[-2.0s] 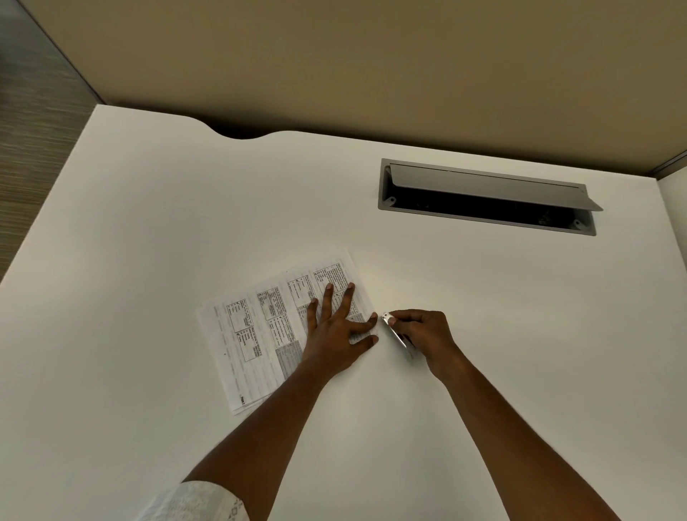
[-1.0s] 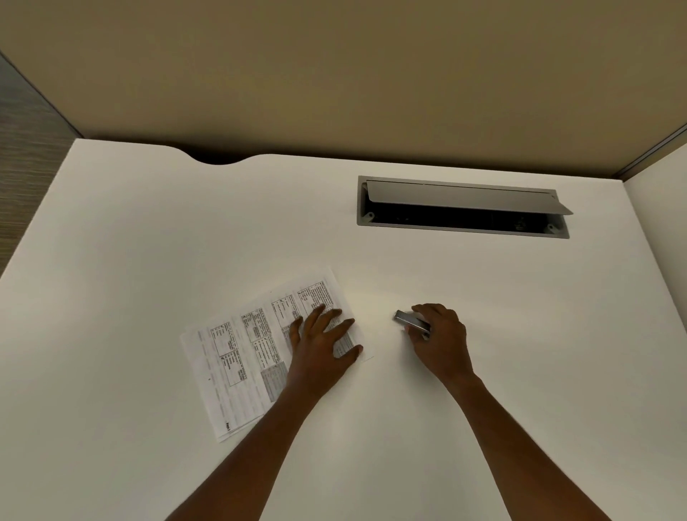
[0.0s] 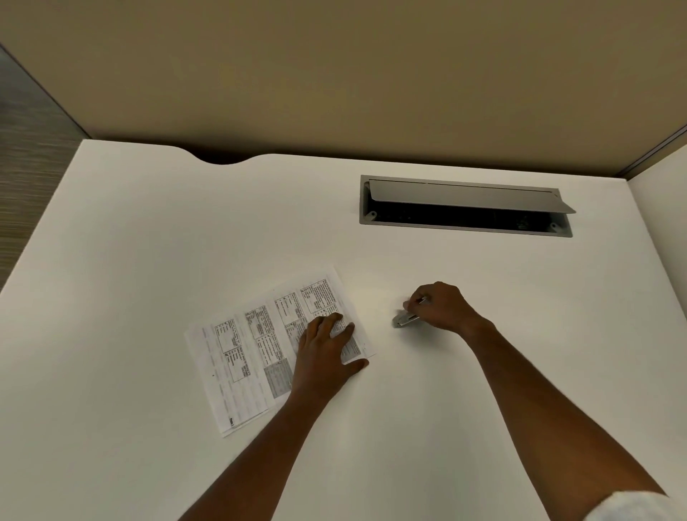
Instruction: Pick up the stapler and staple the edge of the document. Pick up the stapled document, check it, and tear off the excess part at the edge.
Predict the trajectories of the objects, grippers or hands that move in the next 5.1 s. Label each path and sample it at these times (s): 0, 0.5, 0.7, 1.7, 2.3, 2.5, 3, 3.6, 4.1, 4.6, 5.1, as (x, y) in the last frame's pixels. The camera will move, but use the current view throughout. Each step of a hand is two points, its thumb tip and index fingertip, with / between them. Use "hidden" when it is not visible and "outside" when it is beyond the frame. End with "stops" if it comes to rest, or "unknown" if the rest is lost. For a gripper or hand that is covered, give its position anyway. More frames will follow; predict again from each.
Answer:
small silver stapler: (408, 315) (408, 283) (402, 285) (408, 304) stops
printed paper document: (275, 349) (275, 349) (275, 349) (275, 349) (273, 343) (275, 345) (259, 368) (310, 357) (281, 327) (248, 332) (285, 360)
left hand: (367, 362)/(349, 327) (367, 358)/(350, 325) (367, 357)/(351, 324) (357, 366)/(338, 326) (359, 361)/(346, 334) (357, 359)/(354, 339) (340, 325)/(343, 312) (307, 290)/(317, 270) (173, 202)/(198, 198) (44, 192)/(85, 157) (35, 210)/(88, 201)
right hand: (408, 305)/(411, 306) (405, 293)/(408, 271) (401, 295)/(404, 272) (374, 350)/(376, 338) (361, 348)/(365, 343) (360, 340)/(364, 332) (364, 317)/(364, 298) (338, 282)/(336, 270) (380, 245)/(396, 225) (380, 243)/(375, 213) (430, 248)/(423, 210)

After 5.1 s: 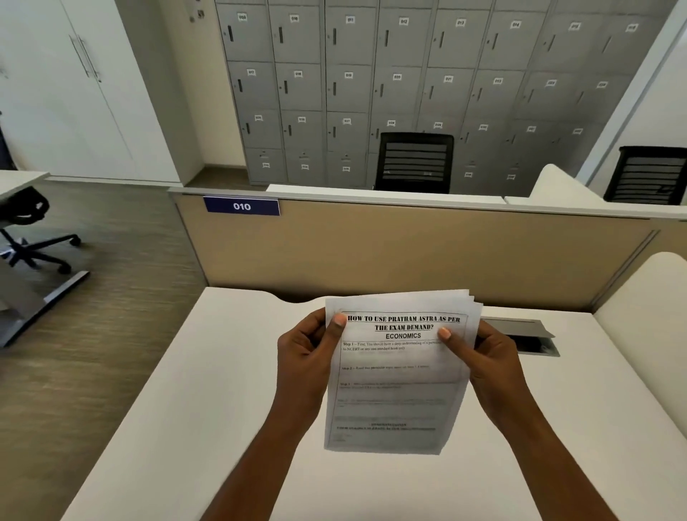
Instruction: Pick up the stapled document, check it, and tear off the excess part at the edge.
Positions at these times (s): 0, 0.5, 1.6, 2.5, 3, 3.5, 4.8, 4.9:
printed paper document: (397, 372) (393, 380) (362, 385) (341, 384) (339, 379) (331, 384) stops
left hand: (340, 316)/(353, 314) (384, 315)/(399, 303) (353, 306)/(367, 296) (333, 311)/(341, 297) (333, 309)/(342, 293) (331, 315)/(335, 294) (327, 314)/(333, 288) (328, 312)/(333, 286)
right hand: (443, 331)/(440, 320) (402, 320)/(398, 306) (368, 294)/(370, 284) (341, 298)/(352, 297) (346, 305)/(352, 298) (334, 303)/(354, 305) (337, 305)/(349, 297) (335, 303)/(350, 297)

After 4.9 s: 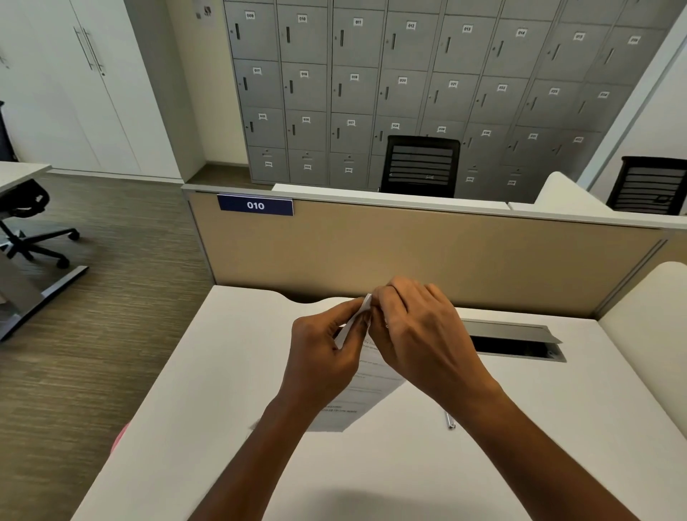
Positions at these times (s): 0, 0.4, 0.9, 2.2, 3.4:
printed paper document: (363, 382) (358, 370) (350, 365) (368, 340) (343, 359)
left hand: (362, 315)/(368, 289) (357, 307)/(361, 282) (353, 299)/(355, 267) (361, 288)/(365, 275) (340, 285)/(352, 290)
right hand: (373, 306)/(384, 300) (370, 289)/(380, 298) (363, 289)/(364, 286) (371, 273)/(366, 285) (349, 294)/(347, 294)

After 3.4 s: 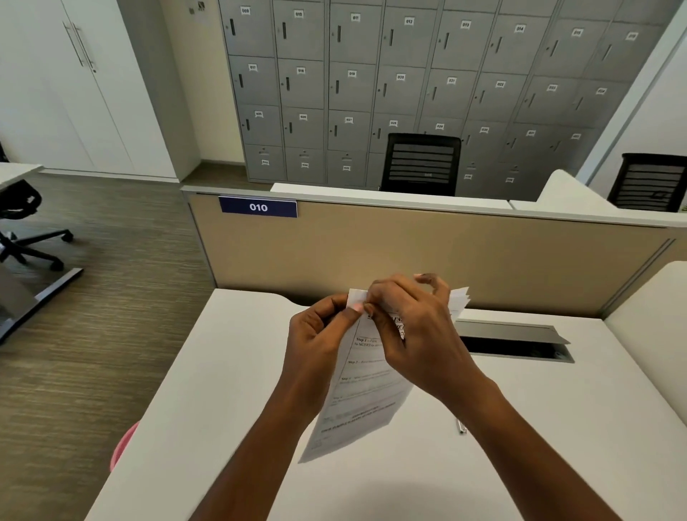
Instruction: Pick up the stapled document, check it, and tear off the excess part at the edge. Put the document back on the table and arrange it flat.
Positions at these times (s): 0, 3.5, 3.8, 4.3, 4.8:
printed paper document: (367, 376) (206, 374) (245, 355) (333, 361) (385, 356)
left hand: (362, 297)/(375, 302) (197, 334)/(205, 336) (229, 318)/(238, 316) (296, 305)/(302, 297) (343, 346)/(350, 337)
right hand: (371, 307)/(367, 305) (92, 263)/(100, 263) (283, 258)/(300, 248) (371, 343)/(368, 324) (419, 338)/(417, 327)

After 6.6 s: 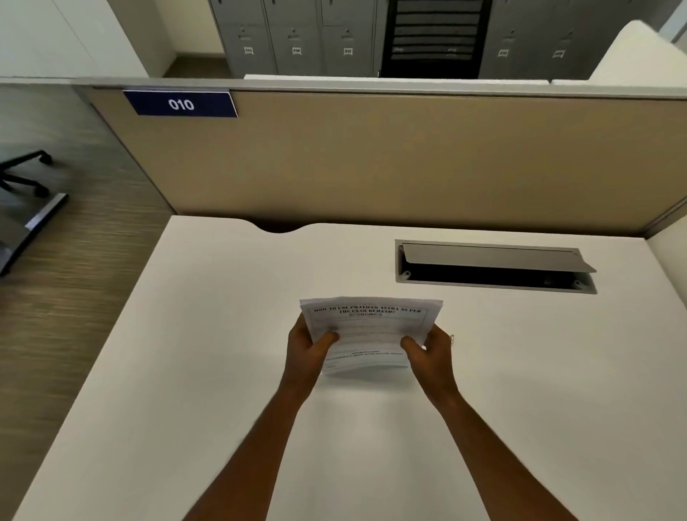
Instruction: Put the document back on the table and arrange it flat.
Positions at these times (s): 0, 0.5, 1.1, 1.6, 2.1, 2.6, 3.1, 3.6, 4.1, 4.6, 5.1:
printed paper document: (368, 335) (363, 334) (365, 337) (363, 338) (360, 328) (368, 313) (391, 298) (368, 341) (358, 339) stops
left hand: (335, 335)/(334, 317) (332, 333)/(336, 320) (329, 351)/(337, 335) (326, 356)/(335, 343) (325, 343)/(335, 329) (334, 328)/(335, 318) (342, 322)/(338, 304) (318, 325)/(315, 318) (307, 348)/(310, 334) (298, 350)/(303, 338) (299, 350)/(301, 351)
right hand: (404, 341)/(398, 322) (393, 340)/(395, 325) (392, 346)/(395, 331) (388, 353)/(392, 332) (396, 333)/(392, 321) (402, 323)/(402, 315) (403, 328)/(414, 311) (429, 337)/(428, 320) (409, 356)/(410, 351) (407, 347)/(407, 338) (405, 354)/(412, 342)

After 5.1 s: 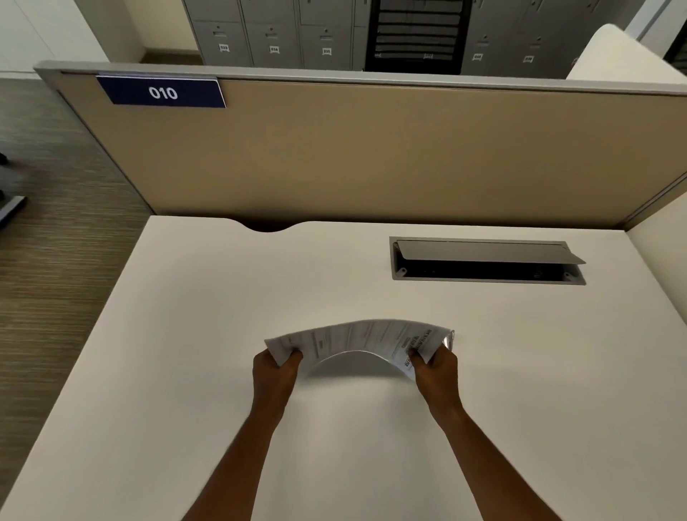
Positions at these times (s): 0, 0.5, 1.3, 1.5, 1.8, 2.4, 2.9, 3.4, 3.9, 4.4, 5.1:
printed paper document: (359, 338) (358, 323) (370, 319) (370, 326) (374, 331) (372, 328) (369, 326) (372, 325) (366, 323) (362, 324) (364, 336)
left hand: (301, 353)/(303, 354) (293, 328)/(250, 294) (332, 308)/(336, 304) (334, 315)/(338, 307) (339, 328)/(340, 318) (333, 331)/(338, 316) (316, 289)/(330, 288) (321, 281)/(331, 291) (325, 305)/(330, 300) (315, 323)/(331, 320) (324, 343)/(328, 340)
right hand: (410, 351)/(416, 339) (416, 300)/(409, 294) (416, 324)/(419, 297) (410, 328)/(409, 307) (409, 335)/(409, 318) (415, 335)/(413, 322) (414, 334)/(411, 325) (412, 336)/(410, 324) (411, 335)/(408, 322) (407, 335)/(403, 321) (405, 350)/(410, 353)

